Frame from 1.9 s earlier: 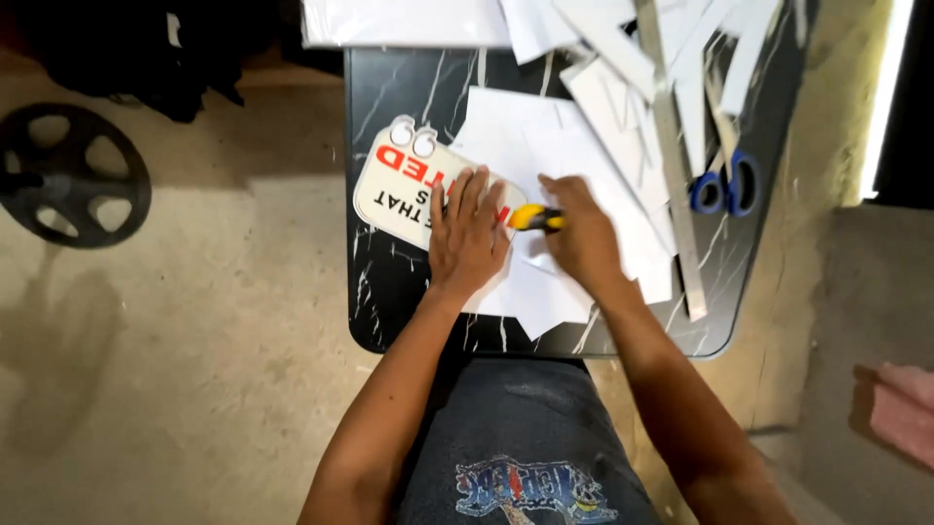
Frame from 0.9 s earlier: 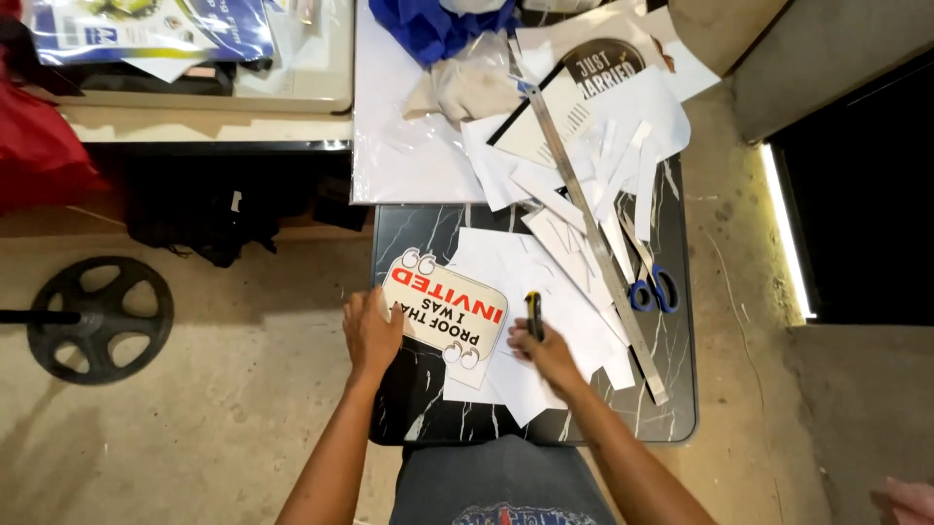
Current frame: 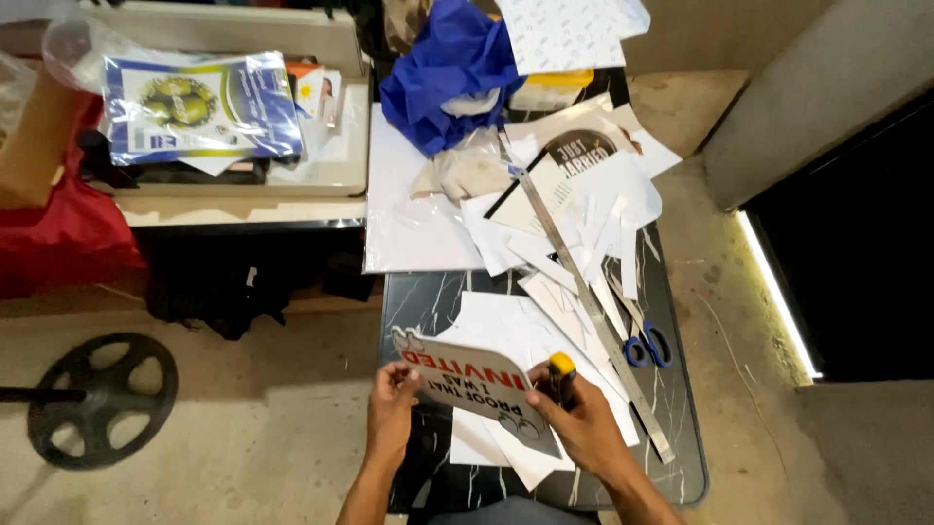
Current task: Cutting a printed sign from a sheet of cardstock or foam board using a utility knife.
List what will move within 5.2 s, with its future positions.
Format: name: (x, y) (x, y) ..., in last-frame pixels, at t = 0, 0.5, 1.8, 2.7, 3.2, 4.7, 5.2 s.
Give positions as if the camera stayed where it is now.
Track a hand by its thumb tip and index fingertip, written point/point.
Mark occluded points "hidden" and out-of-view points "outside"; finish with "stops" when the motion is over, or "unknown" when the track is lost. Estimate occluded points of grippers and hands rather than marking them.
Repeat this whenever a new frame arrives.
"Proof that I was invited" sign: (470, 388) (507, 404) (515, 412) (455, 392) (465, 393) (454, 377) (454, 377)
yellow and black utility knife: (560, 381) (562, 409) (630, 340) (574, 371) (603, 382) (560, 408) (549, 419)
left hand: (416, 371)/(412, 367) (429, 392)/(412, 358) (456, 361)/(473, 354) (432, 350)/(432, 340) (449, 346)/(448, 334) outside (511, 466)/(504, 462)
right hand: (529, 395)/(530, 383) (551, 405)/(547, 389) (591, 347)/(592, 337) (559, 386)/(562, 377) (577, 374)/(573, 378) (530, 392)/(536, 379) (534, 406)/(544, 388)

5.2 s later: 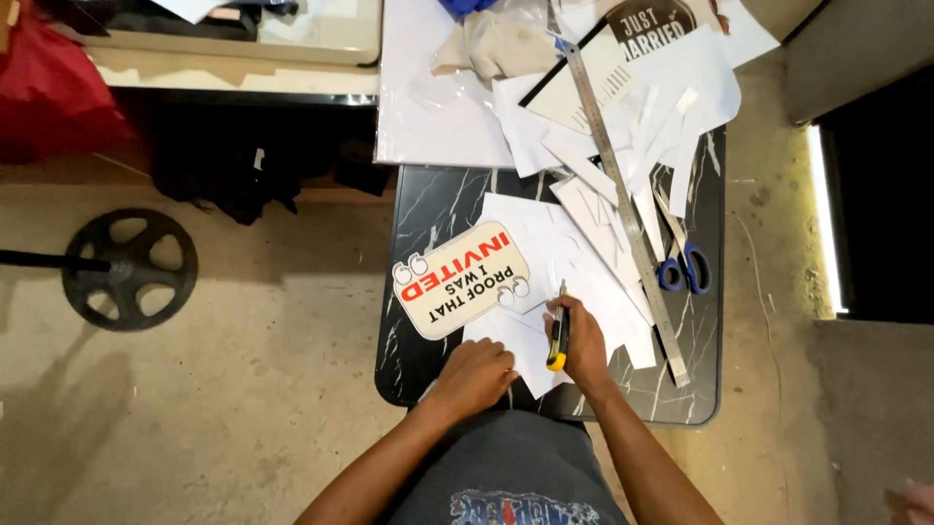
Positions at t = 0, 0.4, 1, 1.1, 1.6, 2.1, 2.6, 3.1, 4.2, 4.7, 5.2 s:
"Proof that I was invited" sign: (461, 280) (465, 275) (454, 271) (444, 264) (509, 277) (502, 277) (466, 286) (467, 280) stops
yellow and black utility knife: (559, 334) (555, 332) (557, 332) (568, 330) (589, 305) (603, 318) (582, 323) (565, 325) stops
left hand: (512, 375)/(506, 370) (461, 322)/(432, 253) (413, 272)/(410, 267) (407, 273)/(410, 272) (470, 304)/(475, 294) (461, 316)/(462, 296) (412, 287)/(421, 275) (413, 272)/(427, 264) (424, 279)/(431, 271) stops
right hand: (545, 319)/(558, 302) (544, 314)/(556, 299) (546, 318)/(554, 299) (551, 312)/(564, 296) (565, 295)/(582, 280) (580, 307)/(592, 294) (591, 296)/(577, 290) (551, 304)/(567, 292) stops

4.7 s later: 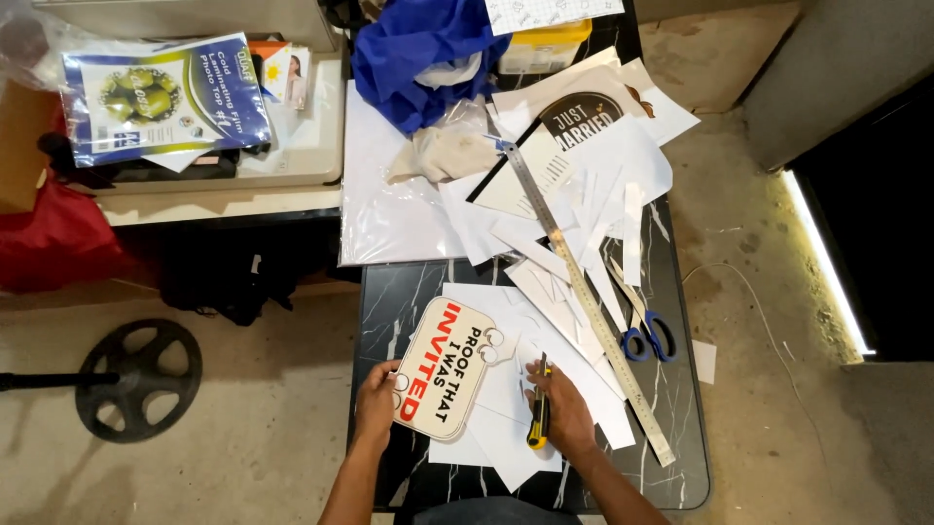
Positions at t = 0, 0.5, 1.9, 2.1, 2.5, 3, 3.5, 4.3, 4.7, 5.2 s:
"Proof that I was invited" sign: (445, 369) (446, 367) (428, 350) stops
yellow and black utility knife: (539, 411) (540, 408) (535, 368) (533, 379) (536, 376) (537, 374) (533, 377) (530, 378) (526, 384) (521, 388)
left hand: (393, 374)/(404, 365) (395, 374)/(404, 367) (467, 373)/(481, 340) (488, 369)/(483, 340) (496, 369)/(487, 324) (497, 367)/(487, 322) (492, 358)/(487, 323) stops
right hand: (527, 395)/(530, 375) (528, 394)/(532, 376) (509, 354)/(510, 330) (508, 363)/(518, 345) (511, 361)/(517, 345) (512, 360)/(516, 343) (511, 364)/(508, 348) (511, 365)/(509, 349) stops

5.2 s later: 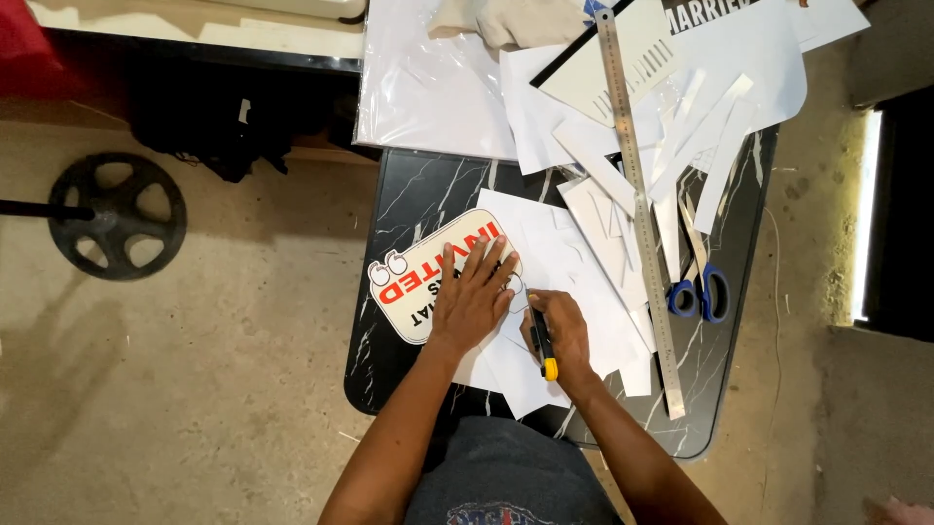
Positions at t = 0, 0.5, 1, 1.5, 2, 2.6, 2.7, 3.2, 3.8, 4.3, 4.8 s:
yellow and black utility knife: (543, 341) (540, 342) (536, 343) (529, 344) (527, 345) (530, 363) (530, 365) (557, 360) (561, 323) stops
right hand: (527, 313)/(534, 300) (527, 312)/(535, 299) (523, 313)/(533, 302) (519, 315)/(531, 304) (518, 317)/(529, 307) (519, 335)/(527, 324) (520, 335)/(527, 326) (535, 325)/(548, 313) (532, 302)/(542, 286) (532, 307)/(537, 289) (532, 306)/(535, 292)

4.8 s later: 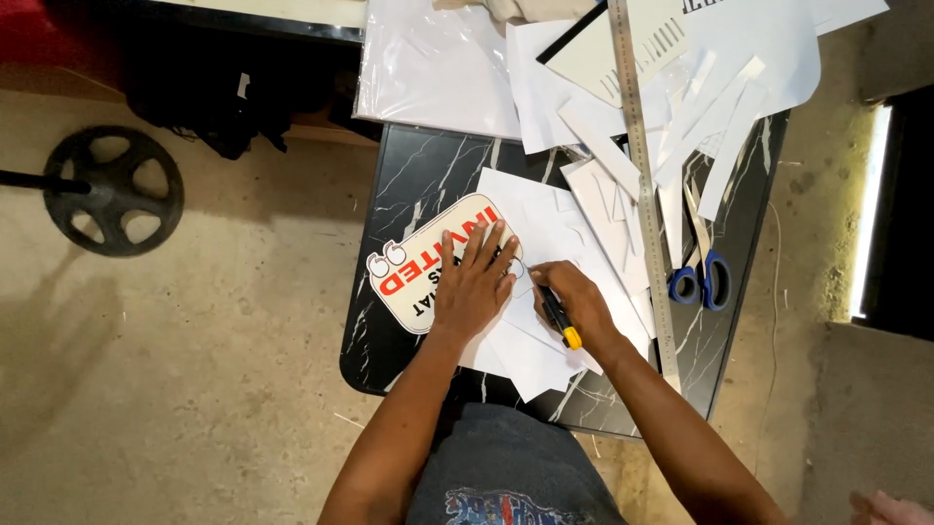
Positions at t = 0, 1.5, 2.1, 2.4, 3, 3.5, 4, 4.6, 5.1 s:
yellow and black utility knife: (558, 314) (533, 332) (532, 339) (535, 345) (565, 307) (557, 282) stops
right hand: (533, 292)/(537, 278) (522, 302)/(532, 289) (522, 310)/(532, 298) (522, 317)/(531, 305) (540, 285)/(553, 267) (531, 264)/(545, 246) (528, 262)/(541, 245) stops

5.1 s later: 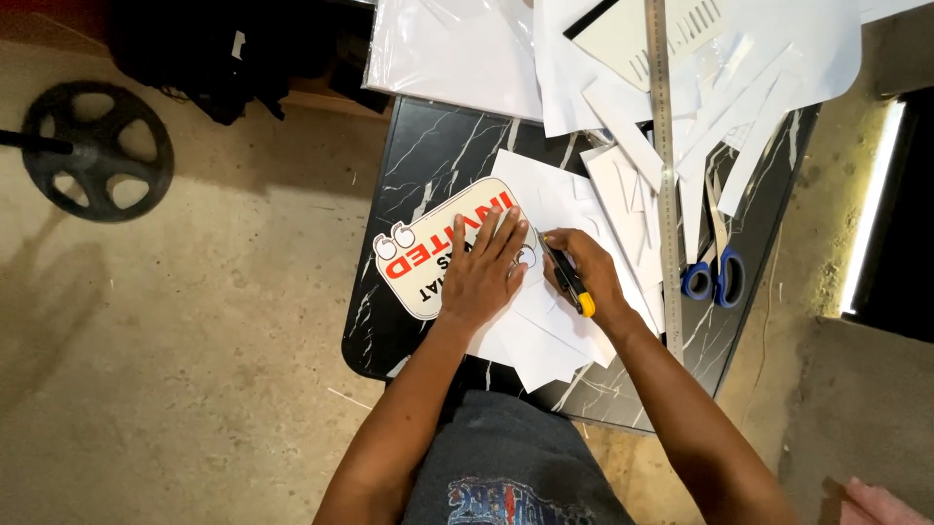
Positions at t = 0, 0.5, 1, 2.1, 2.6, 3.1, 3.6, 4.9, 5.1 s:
yellow and black utility knife: (569, 279) (570, 285) (565, 288) (557, 299) (554, 301) (552, 300) (547, 300) (548, 306) (553, 301)
right hand: (543, 260)/(550, 242) (544, 265)/(553, 247) (544, 267)/(553, 246) (543, 272)/(552, 257) stops

